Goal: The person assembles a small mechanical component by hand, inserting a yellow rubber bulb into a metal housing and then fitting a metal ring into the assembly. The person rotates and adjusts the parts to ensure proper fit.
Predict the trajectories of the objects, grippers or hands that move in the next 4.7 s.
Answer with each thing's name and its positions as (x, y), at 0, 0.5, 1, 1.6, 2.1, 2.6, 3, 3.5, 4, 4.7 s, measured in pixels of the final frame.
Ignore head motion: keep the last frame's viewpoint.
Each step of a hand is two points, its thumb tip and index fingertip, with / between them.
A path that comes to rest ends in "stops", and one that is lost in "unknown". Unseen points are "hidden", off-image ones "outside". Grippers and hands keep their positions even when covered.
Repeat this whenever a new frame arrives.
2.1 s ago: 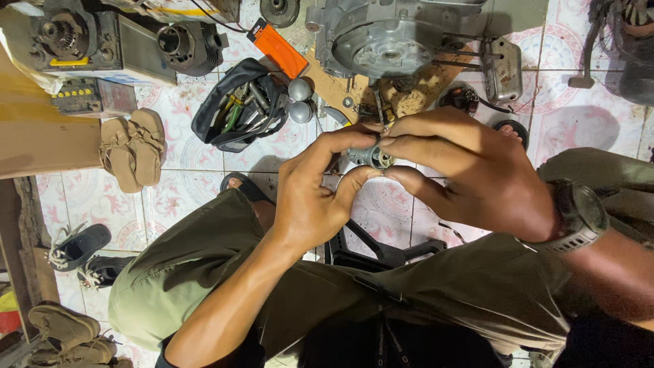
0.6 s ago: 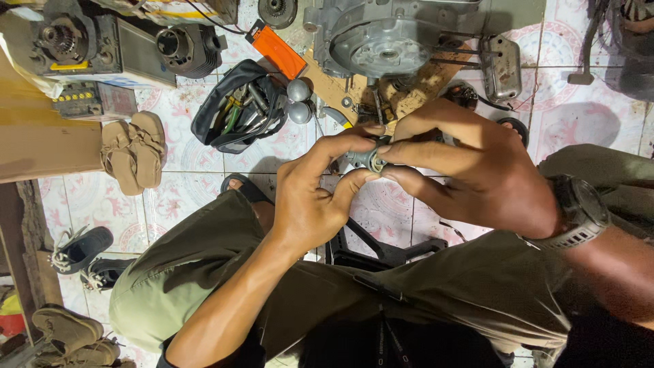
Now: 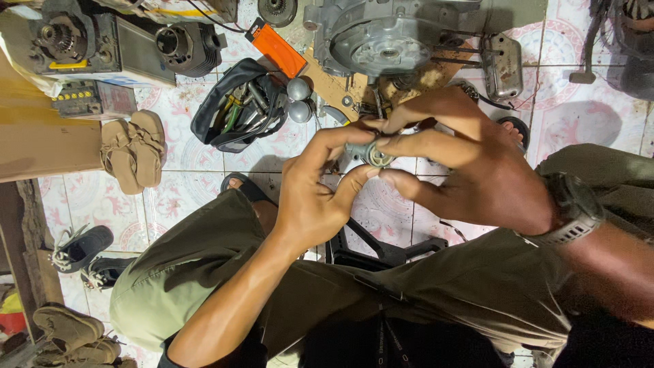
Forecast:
small grey metal housing with yellow bulb: (371, 154) (374, 154) (373, 156) (370, 162) (373, 160) (374, 160) (378, 162) (379, 168) stops
left hand: (376, 166)/(368, 139) (366, 165)/(366, 141) (368, 162)/(367, 143) (364, 164)/(365, 149) (369, 164)/(374, 146) (368, 167)/(373, 143) (379, 188)/(374, 149) (379, 181)/(377, 162) (380, 181)/(379, 161) (379, 185)/(367, 148)
right hand: (389, 176)/(387, 145) (386, 176)/(381, 137) (387, 175)/(383, 149) (386, 183)/(383, 154) (385, 176)/(391, 151) (385, 176)/(392, 154) (395, 182)/(401, 160) (401, 182)/(399, 166) (410, 179)/(401, 172) (409, 185)/(404, 169)

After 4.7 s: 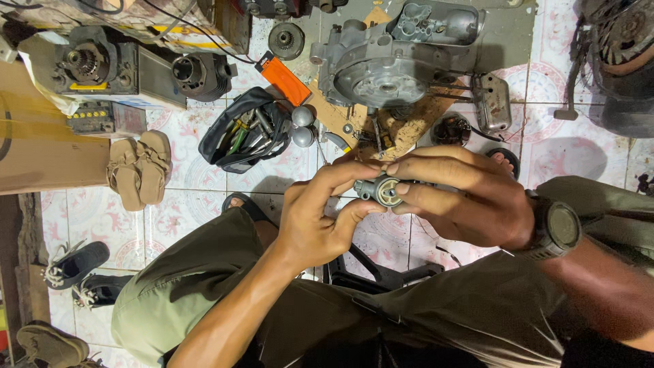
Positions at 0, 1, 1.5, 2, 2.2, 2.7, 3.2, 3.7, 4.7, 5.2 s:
small grey metal housing with yellow bulb: (379, 190) (380, 192) (381, 192) (381, 193) (380, 194) (383, 186) (376, 191) (376, 195) (302, 144) (294, 160)
left hand: (380, 204)/(369, 170) (370, 204)/(367, 169) (376, 199)/(381, 175) (377, 200)/(381, 179) (381, 201)/(383, 181) (377, 193)/(389, 175) (386, 205)/(376, 179) (388, 210)/(377, 190) (305, 154)/(291, 118) (303, 165)/(293, 136)
right hand: (407, 204)/(403, 189) (400, 217)/(401, 190) (397, 195)/(392, 179) (393, 191)/(394, 180) (394, 195)/(392, 185) (400, 181)/(394, 158) (400, 197)/(393, 183) (407, 191)/(396, 195) (408, 117)/(401, 115) (355, 137)/(354, 135)

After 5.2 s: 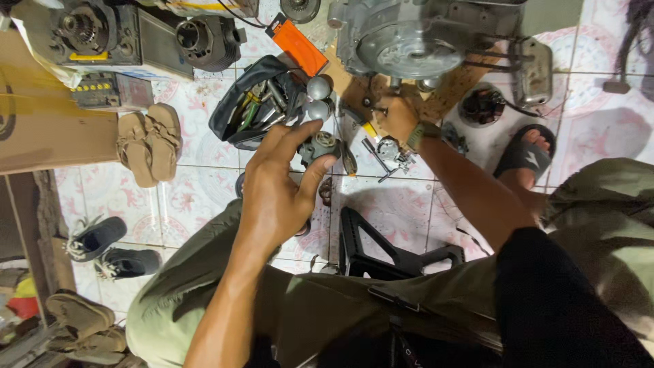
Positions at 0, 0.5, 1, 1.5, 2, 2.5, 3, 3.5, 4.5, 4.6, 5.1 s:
small grey metal housing with yellow bulb: (320, 149) (312, 139) (320, 151) (369, 179) (413, 188) (408, 187) (402, 186) (404, 186) (401, 175) stops
round metal ring cap: (367, 102) (366, 103) (365, 104) (476, 188) hidden hidden hidden (576, 210) hidden hidden hidden
left hand: (330, 157)/(318, 121) (325, 146)/(318, 124) (328, 160)/(322, 131) (380, 191)/(376, 151) (419, 203)/(420, 167) (419, 204)/(409, 169) (416, 202)/(407, 169) (418, 200)/(410, 169) (414, 190)/(411, 141) (414, 190)/(410, 140) (416, 190)/(411, 146)
right hand: (376, 111)/(375, 108) (375, 103)/(375, 96) (372, 120)/(369, 103) (424, 135)/(412, 131) (475, 188)/(484, 186) (444, 213)/(440, 180) (438, 197)/(437, 170) (444, 168)/(441, 158) (433, 194)/(432, 171) (431, 194)/(427, 171) (435, 194)/(433, 184)

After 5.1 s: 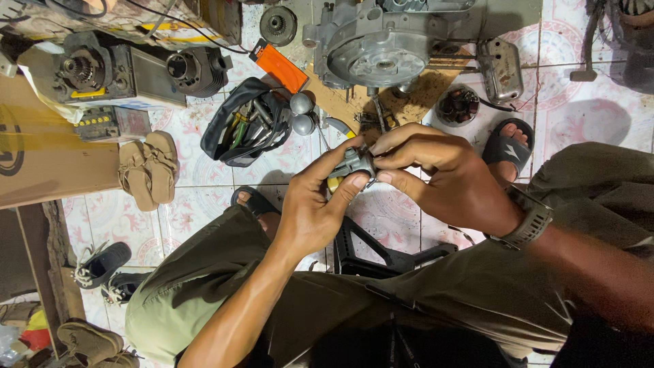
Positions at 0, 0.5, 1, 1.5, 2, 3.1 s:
small grey metal housing with yellow bulb: (353, 167) (354, 157) (356, 142) (335, 164) (309, 176) (302, 152)
round metal ring cap: (371, 166) (372, 156) (377, 143) hidden hidden hidden
left hand: (364, 177)/(361, 139) (366, 168)/(359, 124) (376, 158)/(362, 109) (355, 175)/(346, 135) (322, 184)/(314, 151) (313, 157)/(310, 132)
right hand: (381, 179)/(379, 170) (379, 170)/(379, 161) (379, 153)/(381, 141) (377, 143)/(377, 136) (363, 116)/(360, 114) (345, 115)/(350, 117)

